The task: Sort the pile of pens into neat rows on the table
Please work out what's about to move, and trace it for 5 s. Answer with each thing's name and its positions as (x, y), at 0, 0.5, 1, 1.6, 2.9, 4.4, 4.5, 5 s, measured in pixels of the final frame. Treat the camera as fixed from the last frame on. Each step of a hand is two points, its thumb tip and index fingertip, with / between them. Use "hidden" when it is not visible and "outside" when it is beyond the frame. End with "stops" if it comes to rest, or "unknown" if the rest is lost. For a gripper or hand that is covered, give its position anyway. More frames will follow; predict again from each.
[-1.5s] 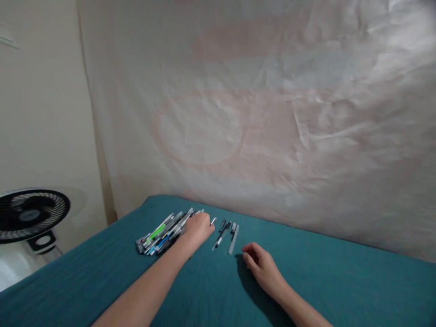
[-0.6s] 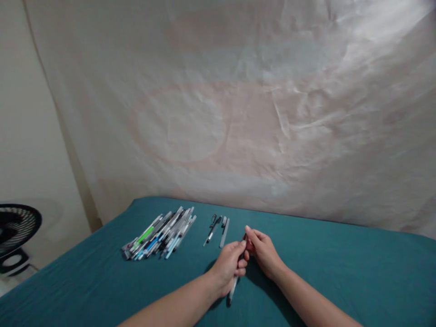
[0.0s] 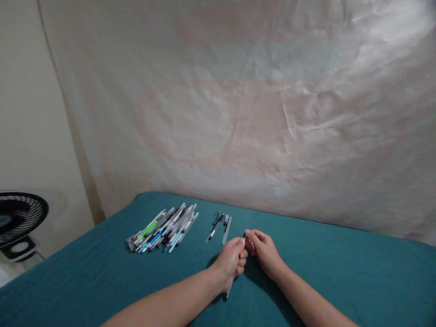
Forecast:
clear pen with black grip: (236, 269) (235, 269) (235, 263) (236, 265) (246, 262) (249, 262) (247, 262) (242, 257)
black pen cap: (245, 236) (249, 228) (236, 221) stops
small pen tip cone: hidden (243, 237) (242, 233) (241, 235) (253, 238) (254, 237) (254, 234) (239, 225)
right hand: (248, 231)/(250, 244) (251, 222)/(249, 229) (234, 217)/(237, 218) (243, 226)/(244, 235) (255, 232)/(255, 240) (257, 231)/(254, 236) (259, 230)/(255, 233) (240, 228)/(240, 225)

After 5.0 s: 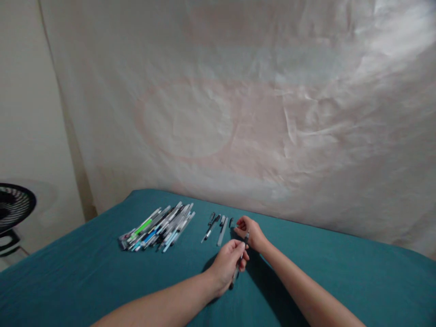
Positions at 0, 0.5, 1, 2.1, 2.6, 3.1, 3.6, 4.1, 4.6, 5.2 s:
clear pen with black grip: (240, 260) (239, 259) (237, 263) (239, 261) (237, 259) (240, 237) (236, 234) stops
frosted gray pen barrel: hidden hidden hidden hidden hidden hidden hidden hidden (185, 219) (249, 256)
frosted pen cap: hidden hidden hidden hidden hidden hidden hidden hidden (192, 209) (261, 235)
left hand: (246, 244)/(247, 249) (243, 242)/(245, 247) (241, 240)/(244, 247) (239, 240)/(244, 247) (235, 236)/(241, 246) (242, 244)/(252, 261) (232, 232)/(247, 252) (190, 212)/(190, 213) (191, 218)/(187, 220) (253, 258)/(249, 266)
right hand: (237, 230)/(237, 227) (232, 225)/(236, 229) (244, 230)/(240, 234) (236, 223)/(237, 230) (239, 232)/(238, 238) (236, 222)/(240, 229) (242, 235)/(243, 242) (244, 248)/(242, 252) (245, 249)/(243, 252) (264, 230)/(254, 235)

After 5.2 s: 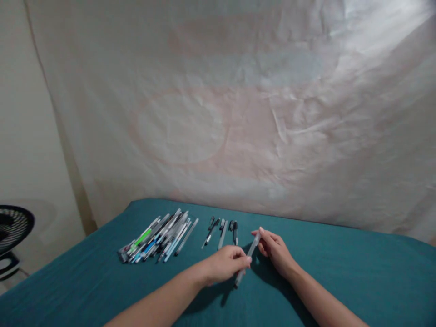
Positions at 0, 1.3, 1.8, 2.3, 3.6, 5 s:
frosted gray pen barrel: (248, 258) (234, 278) (234, 277) (234, 279) (239, 278) (241, 270)
frosted pen cap: (258, 235) (249, 248) (250, 247) (251, 245) (243, 224) (242, 225)
small pen end plug: (236, 284) (220, 305) (220, 305) (220, 306) (233, 307) (239, 299)
left hand: (251, 259)/(249, 268) (251, 250)/(251, 263) (252, 251)/(252, 263) (251, 248)/(255, 263) (245, 253)/(249, 255) (241, 248)/(247, 252)
right hand: (261, 231)/(253, 237) (250, 245)/(255, 259) (250, 245)/(256, 259) (250, 243)/(256, 257) (241, 221)/(242, 226) (245, 237)/(243, 247)

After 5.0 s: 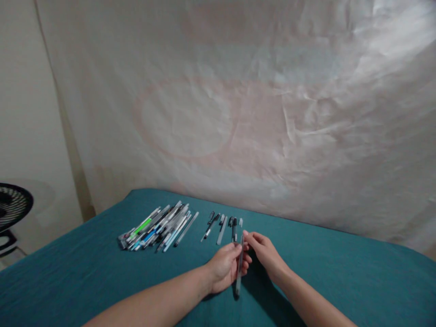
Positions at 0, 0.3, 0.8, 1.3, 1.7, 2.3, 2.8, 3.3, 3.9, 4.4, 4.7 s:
frosted gray pen barrel: (240, 265) (246, 261) (255, 241) (258, 240) (263, 240) stops
small pen end plug: (238, 293) (241, 283) (243, 251) (246, 249) (249, 252) (244, 247) stops
left hand: (242, 244)/(248, 248) (248, 247)/(255, 256) (252, 250)/(250, 256) (249, 247)/(250, 260) (251, 249)/(253, 265) (245, 242)/(250, 257) (246, 246)/(247, 257) (248, 246)/(247, 252) (247, 242)/(251, 255) (247, 242)/(252, 262) (249, 246)/(249, 258)
right hand: (247, 234)/(244, 243) (256, 234)/(254, 243) (272, 228)/(269, 233) (275, 229)/(271, 234) (266, 231)/(265, 241) (266, 232)/(260, 229) (266, 232)/(260, 229) (268, 233)/(263, 231) stops

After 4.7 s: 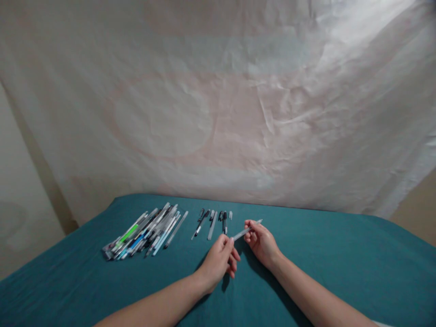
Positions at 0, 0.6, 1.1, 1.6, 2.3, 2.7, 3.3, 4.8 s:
frosted gray pen barrel: (247, 230) (246, 230) (247, 231) (247, 230) (248, 231) (250, 229) (251, 229) (255, 230)
small pen end plug: (232, 240) (231, 240) (232, 240) (232, 240) (231, 242) (229, 227) hidden (229, 221)
left hand: (234, 238)/(235, 249) (235, 238)/(235, 246) (234, 237)/(235, 245) (233, 235)/(238, 248) (233, 236)/(236, 251) (232, 224)/(234, 231) (233, 216)/(231, 217) (252, 247)/(253, 254)
right hand: (251, 223)/(248, 222) (252, 223)/(249, 222) (252, 223)/(248, 223) (252, 222)/(249, 222) (252, 222)/(249, 223) (256, 220)/(253, 221) (256, 220)/(253, 221) (259, 218)/(252, 222)

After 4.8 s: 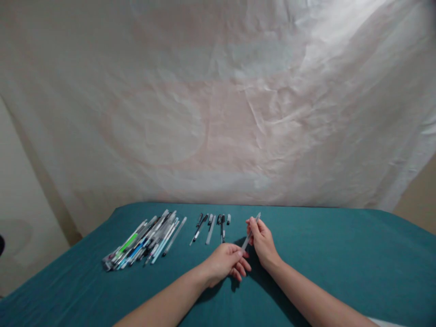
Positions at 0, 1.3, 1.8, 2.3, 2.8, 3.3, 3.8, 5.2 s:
frosted gray pen barrel: (251, 233) (253, 234) (262, 216) (236, 226) (226, 230) stops
thin ink refill: hidden (247, 257) (242, 257) (235, 236) (232, 233) (233, 234) (230, 232) (231, 231)
left hand: (247, 250)/(249, 257) (250, 268)/(249, 273) (235, 291)/(236, 296) (239, 261)/(240, 266) (239, 250)/(239, 256) (246, 262)/(247, 270) (213, 241)/(209, 247) (182, 231)/(181, 230)
right hand: (253, 220)/(247, 224) (253, 220)/(248, 224) (264, 204)/(258, 209) (228, 221)/(232, 223) (234, 217)/(233, 224) (231, 224)/(232, 227) (232, 229)/(229, 229) (233, 222)/(231, 218)

